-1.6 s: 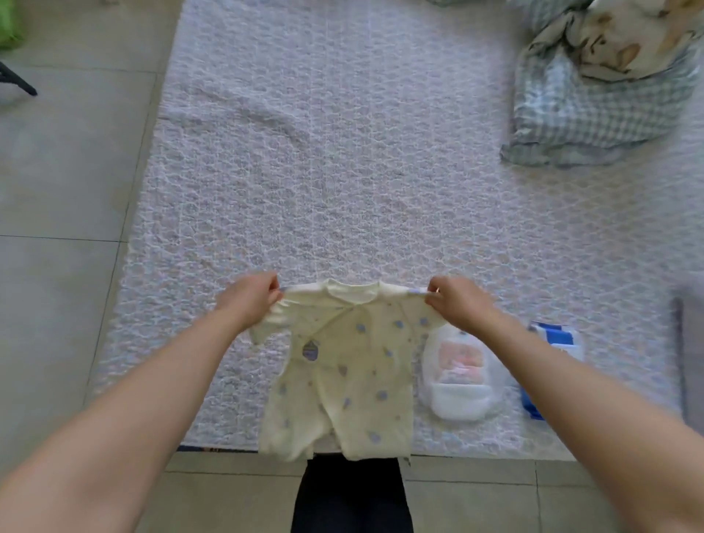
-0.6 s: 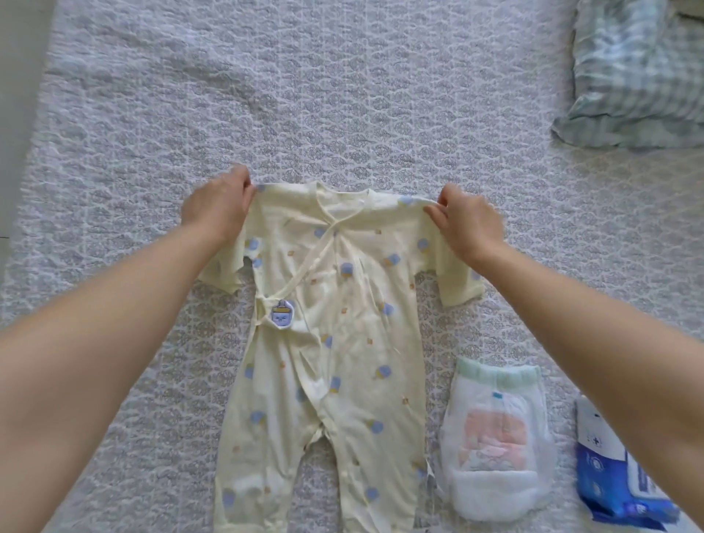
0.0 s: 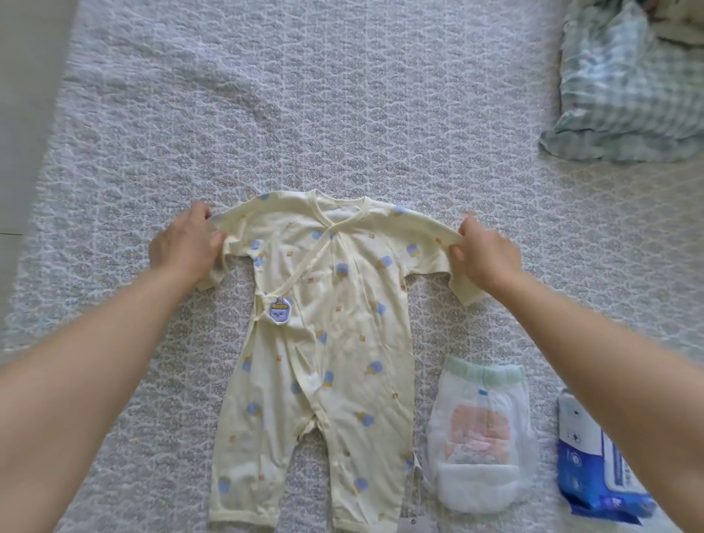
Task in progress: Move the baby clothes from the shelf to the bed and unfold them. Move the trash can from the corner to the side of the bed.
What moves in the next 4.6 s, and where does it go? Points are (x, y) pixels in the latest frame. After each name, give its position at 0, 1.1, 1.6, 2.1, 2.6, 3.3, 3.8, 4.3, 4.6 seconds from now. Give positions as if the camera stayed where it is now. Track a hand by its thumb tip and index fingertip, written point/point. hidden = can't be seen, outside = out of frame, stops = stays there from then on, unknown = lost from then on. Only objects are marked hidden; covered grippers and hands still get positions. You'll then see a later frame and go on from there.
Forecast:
pale yellow baby onesie: (327, 343) (349, 292) stops
left hand: (221, 231)/(205, 218) outside unknown
right hand: (456, 239)/(466, 240) outside outside unknown

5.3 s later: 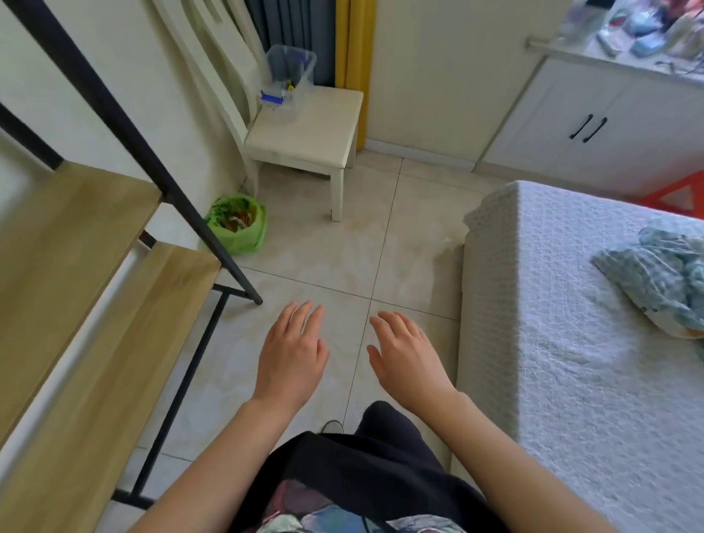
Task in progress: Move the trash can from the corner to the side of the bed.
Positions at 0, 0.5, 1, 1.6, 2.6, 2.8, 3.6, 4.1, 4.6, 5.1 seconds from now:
trash can with green bag: (235, 223) (235, 223) (235, 223) (235, 223) (235, 223) (235, 223) (244, 223) (237, 192) (240, 138) (279, 129)
left hand: (315, 345)/(314, 313) (334, 230)/(325, 210) (286, 181)/(273, 166) (248, 148)/(232, 139) (243, 211)/(235, 213) (238, 223)/(226, 225) (230, 231)/(227, 236) (218, 199)/(217, 204) (227, 142)/(222, 149) (278, 131)/(271, 140)
right hand: (372, 348)/(376, 321) (379, 217)/(375, 197) (328, 154)/(323, 141) (285, 118)/(275, 111) (252, 184)/(241, 181) (252, 194)/(244, 189) (247, 198)/(248, 200) (238, 159)/(237, 163) (242, 93)/(234, 98) (268, 78)/(259, 85)

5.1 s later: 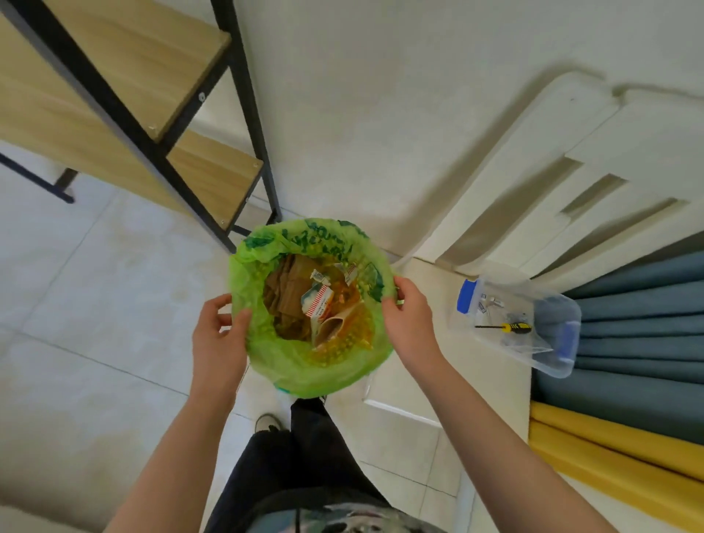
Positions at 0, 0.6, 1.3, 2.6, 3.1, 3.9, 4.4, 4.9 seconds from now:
trash can with green bag: (313, 304) (173, 489) outside outside outside outside outside outside
left hand: (246, 303)/(237, 290) outside outside outside outside outside outside outside
right hand: (389, 291)/(383, 275) (255, 422)/(247, 394) outside outside outside outside outside outside

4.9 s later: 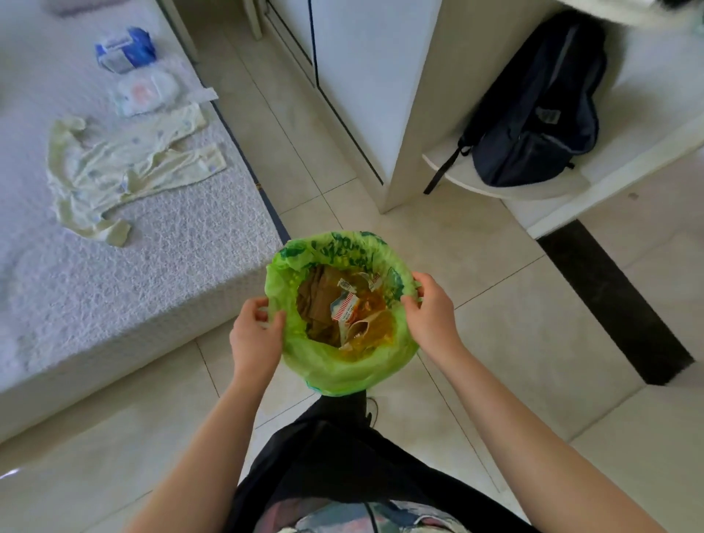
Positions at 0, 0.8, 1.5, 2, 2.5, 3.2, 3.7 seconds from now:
trash can with green bag: (342, 311) (293, 210) (303, 188) (305, 253) (301, 309) (306, 318) (309, 320)
left hand: (281, 309)/(271, 301) (247, 234)/(238, 234) (294, 230)/(286, 242) (318, 291)/(315, 299) (321, 335)/(320, 344) (327, 333)/(320, 341) (327, 338)/(323, 347)
right hand: (405, 293)/(411, 272) (332, 172)/(327, 159) (302, 138)/(286, 134) (291, 208)/(273, 213) (286, 275)/(271, 281) (298, 294)/(281, 299) (299, 293)/(283, 300)

